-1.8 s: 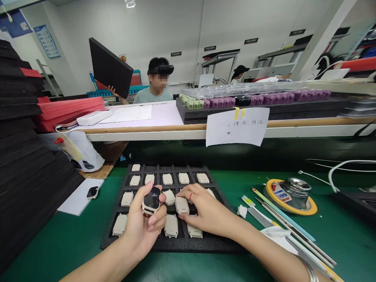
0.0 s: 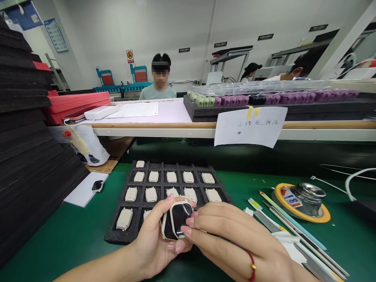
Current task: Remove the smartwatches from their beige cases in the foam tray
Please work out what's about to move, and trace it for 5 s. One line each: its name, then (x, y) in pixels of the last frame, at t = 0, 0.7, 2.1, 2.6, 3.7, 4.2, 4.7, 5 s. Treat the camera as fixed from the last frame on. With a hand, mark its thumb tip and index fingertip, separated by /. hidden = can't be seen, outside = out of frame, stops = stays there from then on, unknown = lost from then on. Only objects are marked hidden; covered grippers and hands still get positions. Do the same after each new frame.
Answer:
beige smartwatch: (182, 219) (188, 219) (185, 224) (184, 223) (187, 200) (187, 198) stops
beige smartwatch: (168, 225) (168, 218) (170, 226) (170, 227) (159, 200) (182, 215) (185, 222) (185, 223)
clear screen film: hidden hidden (218, 183) (185, 222) hidden hidden hidden hidden
clear screen film: hidden hidden hidden hidden hidden (182, 215) (218, 187) (193, 201)
left hand: (173, 191)/(187, 207) (177, 195)/(184, 206) (178, 191)/(200, 215) (177, 192)/(193, 215) (161, 179)/(167, 192) (180, 189)/(192, 209) (178, 190)/(202, 217) (178, 191)/(196, 219)
right hand: (198, 238)/(181, 233) (189, 228)/(184, 199) (232, 188)/(238, 186) (211, 251)/(185, 245) (185, 205)/(185, 191) (186, 228)/(190, 227) (231, 185)/(231, 186) (215, 221)/(203, 223)

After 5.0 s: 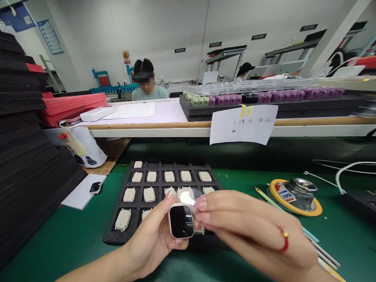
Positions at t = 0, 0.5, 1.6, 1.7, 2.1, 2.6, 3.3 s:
beige smartwatch: hidden hidden (184, 203) (182, 205) (158, 168) (153, 164) (153, 164)
beige smartwatch: (183, 193) (183, 193) (183, 200) (182, 201) (157, 165) (168, 161) (167, 164)
beige smartwatch: (182, 221) (184, 223) (184, 196) (182, 197) (158, 162) (169, 157) (178, 162)
clear screen film: (188, 200) (185, 223) hidden hidden hidden hidden hidden
left hand: (174, 190)/(192, 217) (177, 195)/(189, 218) (199, 232)/(194, 244) (206, 252)/(201, 263) (202, 249)/(198, 254) stops
right hand: (210, 218)/(198, 220) (180, 245)/(175, 208) (183, 208)/(173, 190) (185, 212)/(174, 196) (154, 168)/(155, 162) (165, 158)/(165, 155) (177, 163)/(177, 159)

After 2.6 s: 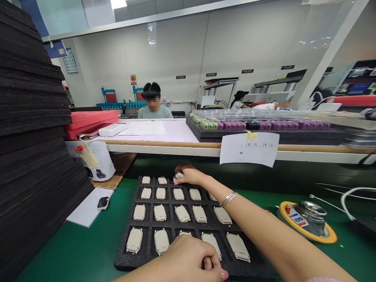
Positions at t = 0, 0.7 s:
beige smartwatch: (179, 174) (188, 179)
right hand: (175, 175)/(174, 171) (187, 180)/(186, 176)

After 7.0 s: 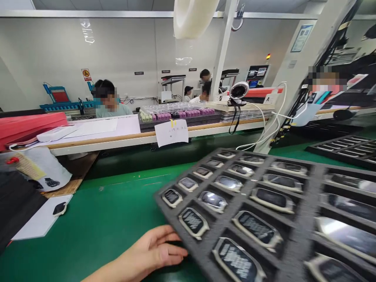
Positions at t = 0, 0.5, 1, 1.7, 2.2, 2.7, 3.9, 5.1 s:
black foam tray of lit smartwatches: (270, 211) (139, 229) (142, 230) (138, 221) (142, 218) stops
left hand: (166, 248)/(178, 228) (79, 229)/(77, 223) (94, 206)/(92, 199) (97, 212)/(100, 198) (118, 211)/(119, 196) (138, 204)/(136, 189) (133, 210)/(133, 192) (135, 226)/(138, 202)

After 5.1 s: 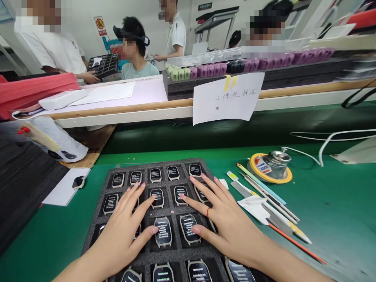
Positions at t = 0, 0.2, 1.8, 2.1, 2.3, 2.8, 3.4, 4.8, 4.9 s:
black foam tray of lit smartwatches: (160, 215) (160, 215) (160, 215) (160, 217) (158, 213) (158, 206) stops
left hand: (151, 225)/(155, 196) (141, 218)/(147, 194) (109, 232)/(111, 206) (98, 238)/(96, 211) (96, 237)/(96, 209) (106, 214)/(101, 193) (96, 242)/(96, 212) (93, 253)/(92, 226) (93, 252)/(91, 226)
right hand: (192, 226)/(182, 196) (204, 220)/(194, 190) (220, 214)/(207, 192) (219, 213)/(209, 188) unknown

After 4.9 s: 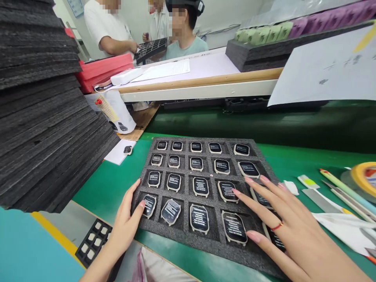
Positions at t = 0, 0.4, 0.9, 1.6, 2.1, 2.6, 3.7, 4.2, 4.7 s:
black foam tray of lit smartwatches: (200, 183) (200, 183) (200, 183) (200, 183) (200, 183) (200, 183) (200, 183) (200, 183) (190, 194)
left hand: (141, 198)/(139, 180) (177, 214)/(183, 187) (207, 219)/(208, 186) (189, 231)/(203, 220) (185, 227)/(201, 217) (186, 225)/(198, 213) unknown
right hand: (248, 226)/(235, 191) (241, 225)/(233, 191) (249, 230)/(244, 191) (260, 266)/(241, 231) (292, 235)/(280, 200) (289, 235)/(284, 194) outside/(368, 246) outside outside/(352, 186)

